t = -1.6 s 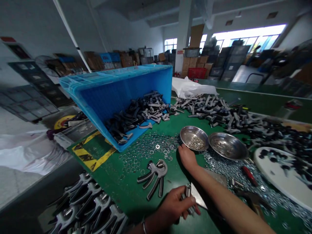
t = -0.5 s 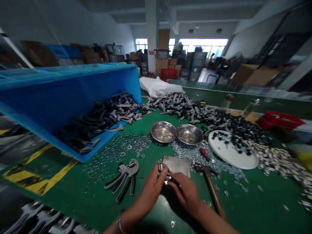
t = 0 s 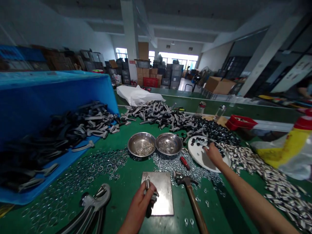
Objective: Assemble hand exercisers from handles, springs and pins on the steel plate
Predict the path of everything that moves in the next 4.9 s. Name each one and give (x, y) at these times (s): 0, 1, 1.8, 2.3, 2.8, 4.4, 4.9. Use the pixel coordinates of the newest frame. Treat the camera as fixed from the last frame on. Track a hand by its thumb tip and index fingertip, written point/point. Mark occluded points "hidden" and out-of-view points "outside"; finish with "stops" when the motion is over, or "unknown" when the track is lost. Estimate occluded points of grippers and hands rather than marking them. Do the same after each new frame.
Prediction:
grey and black handle with spring: (150, 195) (142, 198) (141, 208) (145, 208) (147, 205) (151, 188) (151, 188)
black knob screw: hidden (157, 196) (151, 208) (150, 214) (154, 207) (154, 198) (154, 198)
claw hammer with wooden handle: (192, 198) (192, 198) (192, 198) (192, 198) (192, 198) hidden (202, 202)
left hand: (156, 185)/(156, 192) (139, 189)/(145, 192) (138, 200)/(141, 202) (141, 206)/(144, 206) (148, 204)/(152, 204) (173, 150)/(171, 146) (174, 151)/(172, 147)
right hand: (203, 147)/(205, 146) (156, 206)/(153, 199) (140, 227)/(147, 218) (147, 213)/outside (151, 215)/(153, 221) unknown

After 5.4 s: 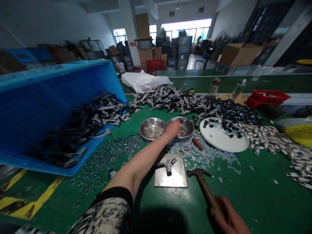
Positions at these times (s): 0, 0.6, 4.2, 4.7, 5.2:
grey and black handle with spring: (165, 166) (168, 166) (164, 175) (163, 169) (167, 155)
black knob screw: (169, 174) (169, 173) (167, 185) (167, 178) (171, 163)
claw hammer with wooden handle: (208, 175) (201, 171) (220, 165) (223, 167) (223, 167)
left hand: (181, 129)/(180, 127) (168, 158)/(165, 160) (154, 174)/(160, 171) (161, 125)/(167, 122) (162, 119)/(164, 115)

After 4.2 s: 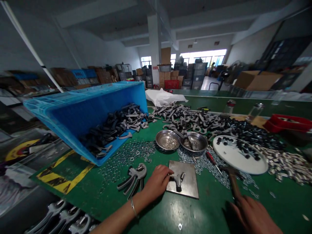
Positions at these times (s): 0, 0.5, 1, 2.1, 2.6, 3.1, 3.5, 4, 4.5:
grey and black handle with spring: (176, 180) (174, 178) (179, 165) (184, 199) (184, 205) (182, 225) (183, 211) (180, 193) (180, 193)
grey and black hooked handle: hidden (183, 133) (180, 130) (158, 181) (169, 184) (173, 195) (182, 185) (180, 173) (180, 173)
black knob screw: (179, 189) (178, 189) (183, 175) hidden hidden hidden hidden (190, 200) (190, 200)
grey and black hooked handle: (188, 142) (188, 142) (188, 142) (188, 142) (188, 142) (188, 142) (188, 142) (188, 142) (186, 133)
left hand: (169, 175)/(174, 174) (177, 135)/(181, 133) (178, 129)/(181, 127) (162, 176)/(168, 180) (175, 181)/(178, 186) (183, 208)/(178, 184) (193, 204)/(186, 182) (177, 151)/(174, 152) (186, 142)/(185, 143)
right hand: (228, 208)/(228, 204) (186, 172)/(184, 171) (191, 160)/(190, 159) (179, 184)/(177, 181) (177, 185)/(179, 190) (180, 196)/(176, 198) (188, 185)/(187, 182) (195, 144)/(197, 142) (189, 137)/(192, 132)

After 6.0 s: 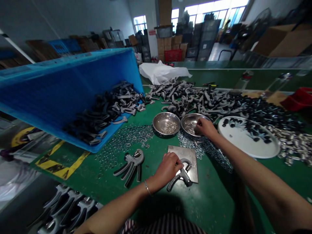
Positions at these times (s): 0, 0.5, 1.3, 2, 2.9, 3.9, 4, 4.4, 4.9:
grey and black handle with spring: (179, 177) (186, 176) (186, 174) (186, 169) (177, 166) (178, 163) stops
black knob screw: (189, 183) (190, 183) (189, 181) (190, 176) (171, 156) hidden hidden hidden hidden
claw hammer with wooden handle: (242, 198) (242, 198) (242, 198) (212, 169) (245, 199) (244, 188) stops
red-handled screwdriver: (214, 142) (214, 142) (214, 142) (214, 142) (214, 142) (198, 148) (198, 148) (194, 154) (202, 138)
left hand: (183, 165)/(181, 165) (185, 167)/(184, 168) (184, 175)/(186, 166) (184, 172)/(184, 163) (177, 156)/(176, 149) (180, 168)/(177, 157) stops
right hand: (197, 125)/(196, 124) (198, 148)/(198, 150) (193, 163)/(192, 164) (209, 173)/(209, 174) (240, 177)/(246, 189) (188, 150)/(189, 151) (188, 150)/(189, 151) (183, 156)/(184, 157) (196, 139)/(195, 144)

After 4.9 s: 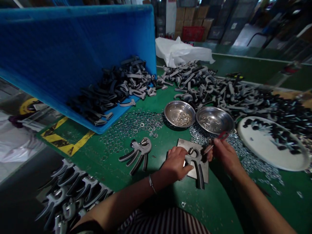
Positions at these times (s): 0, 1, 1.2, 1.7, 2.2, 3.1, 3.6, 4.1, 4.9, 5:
grey and black handle with spring: (188, 159) (183, 171) (183, 171) (183, 171) (183, 171) (183, 171) (183, 176) (182, 163) (186, 167) (185, 167)
grey and black hooked handle: (198, 167) (218, 182) (218, 182) (218, 182) (218, 182) (218, 182) (202, 167) (199, 164) (197, 171) (198, 171)
red-handled screwdriver: (220, 138) (241, 150) stops
left hand: (192, 168)/(189, 156) (215, 155)/(214, 158) (218, 155)/(217, 158) (208, 146)/(207, 148) (209, 152)/(208, 153) (218, 158)/(217, 158) (200, 163)/(194, 167) (186, 160)/(180, 161) (189, 157)/(188, 159) (192, 157)/(190, 158)
right hand: (216, 139)/(213, 144) (226, 162)/(222, 163) (228, 163)/(224, 164) (223, 162)/(217, 162) (217, 158)/(215, 159) (242, 173)/(236, 172) (198, 167)/(197, 167) (200, 167)/(199, 167) (197, 161)/(195, 162) (198, 161)/(194, 163)

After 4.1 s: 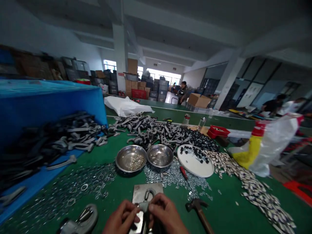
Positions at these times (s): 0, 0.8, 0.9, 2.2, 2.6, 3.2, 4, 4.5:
grey and black handle with spring: (140, 215) (146, 218) (146, 218) (145, 216) (145, 218) (146, 220) (166, 201) (166, 213)
grey and black hooked handle: (150, 203) (154, 214) (155, 214) (156, 210) (157, 211) (157, 212) (172, 196) (178, 201)
claw hammer with wooden handle: (203, 218) (203, 218) (203, 218) (204, 219) (188, 216) (166, 203) (190, 198) (190, 198)
left hand: (138, 207)/(133, 212) (141, 201)/(142, 204) (146, 200)/(145, 202) (146, 215)/(150, 202) (140, 212)/(148, 200) (141, 207)/(141, 205) (153, 208)/(152, 195) (146, 211)/(148, 202)
right hand: (150, 207)/(152, 207) (153, 202)/(152, 205) (154, 202)/(152, 206) outside/(204, 220) (189, 230)/(186, 225) (167, 212)/(169, 222) (177, 213)/(170, 212) (185, 208)/(180, 214)

